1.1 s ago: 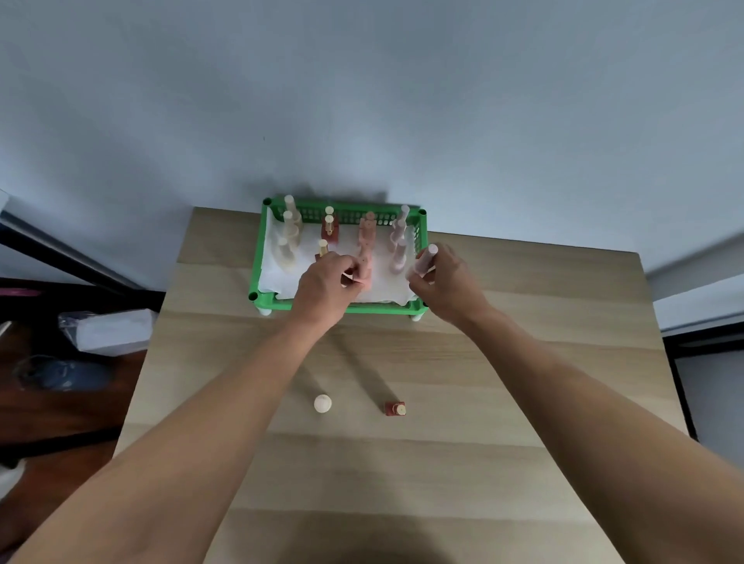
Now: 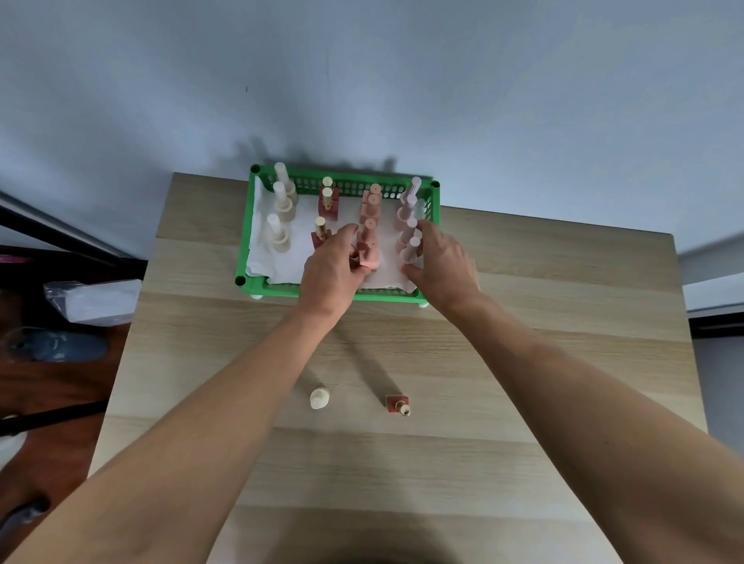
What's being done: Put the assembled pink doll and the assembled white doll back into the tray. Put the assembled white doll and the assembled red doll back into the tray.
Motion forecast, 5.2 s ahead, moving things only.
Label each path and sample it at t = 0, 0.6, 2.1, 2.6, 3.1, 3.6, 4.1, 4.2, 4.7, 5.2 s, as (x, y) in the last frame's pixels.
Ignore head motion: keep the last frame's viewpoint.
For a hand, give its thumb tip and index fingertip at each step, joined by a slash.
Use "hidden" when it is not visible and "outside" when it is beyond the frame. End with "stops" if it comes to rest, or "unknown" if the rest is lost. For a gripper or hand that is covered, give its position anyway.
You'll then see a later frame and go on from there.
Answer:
pink bottle-shaped doll: (369, 249) (371, 244) (371, 236) stops
cream-white bottle-shaped doll: (319, 399) (319, 399) (319, 399) (319, 399) (319, 399) (319, 399) (314, 384) (313, 375) (271, 263) (272, 240)
red doll with gold top: (398, 405) (398, 405) (398, 405) (398, 405) (398, 405) (398, 405) (397, 392) (397, 381) (366, 278) (339, 246)
left hand: (373, 268)/(359, 233) (373, 259)/(363, 237) (370, 245)/(361, 225) (354, 261)/(350, 243) (338, 346)/(324, 357) (334, 443)/(332, 373) (320, 406)/(315, 387) (319, 397)/(312, 379) (282, 291)/(273, 266) (276, 259)/(266, 245)
right hand: (407, 265)/(416, 233) (403, 257)/(411, 231) (397, 256)/(417, 227) (408, 275)/(425, 243) (408, 359)/(400, 353) (397, 430)/(399, 386) (387, 406)/(389, 396) (385, 394)/(388, 385) (345, 300)/(357, 288) (328, 263)/(335, 249)

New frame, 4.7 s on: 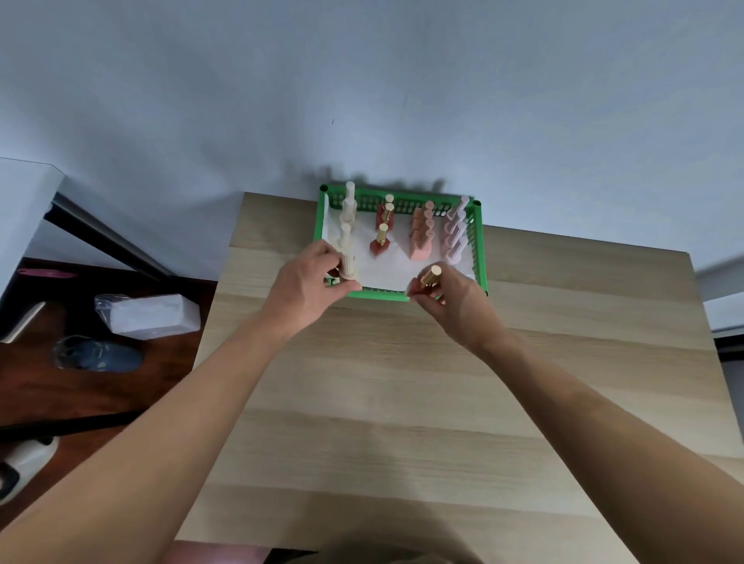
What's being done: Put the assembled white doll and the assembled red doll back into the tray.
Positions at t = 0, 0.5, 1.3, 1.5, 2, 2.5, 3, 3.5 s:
cream-white bottle-shaped doll: (346, 264) (344, 246) (344, 249) (345, 249) (346, 249) (347, 247) (347, 240) (348, 236)
red doll with gold top: (429, 278) (401, 252) (386, 252) (386, 249) (385, 248) (387, 245) (387, 239) (387, 237)
red doll with gold top: (380, 241) (380, 241) (380, 241) (380, 241) (380, 241) (384, 234) (386, 226) (386, 224)
cream-white bottle-shaped doll: (345, 237) (345, 237) (345, 237) (345, 237) (345, 237) (348, 231) (349, 224) (349, 220)
left hand: (357, 287)/(347, 267) (348, 262)/(338, 250) (347, 267)/(335, 252) (345, 265)/(336, 251) (345, 262)/(341, 245) (347, 258)/(343, 240) (350, 252)/(345, 236) (349, 250)/(341, 232)
right hand: (412, 297)/(422, 287) (393, 266)/(398, 255) (389, 260)/(394, 238) (390, 259)/(391, 232) (385, 260)/(384, 227) (385, 254)/(396, 233) (385, 252)/(398, 227) (387, 248)/(399, 227)

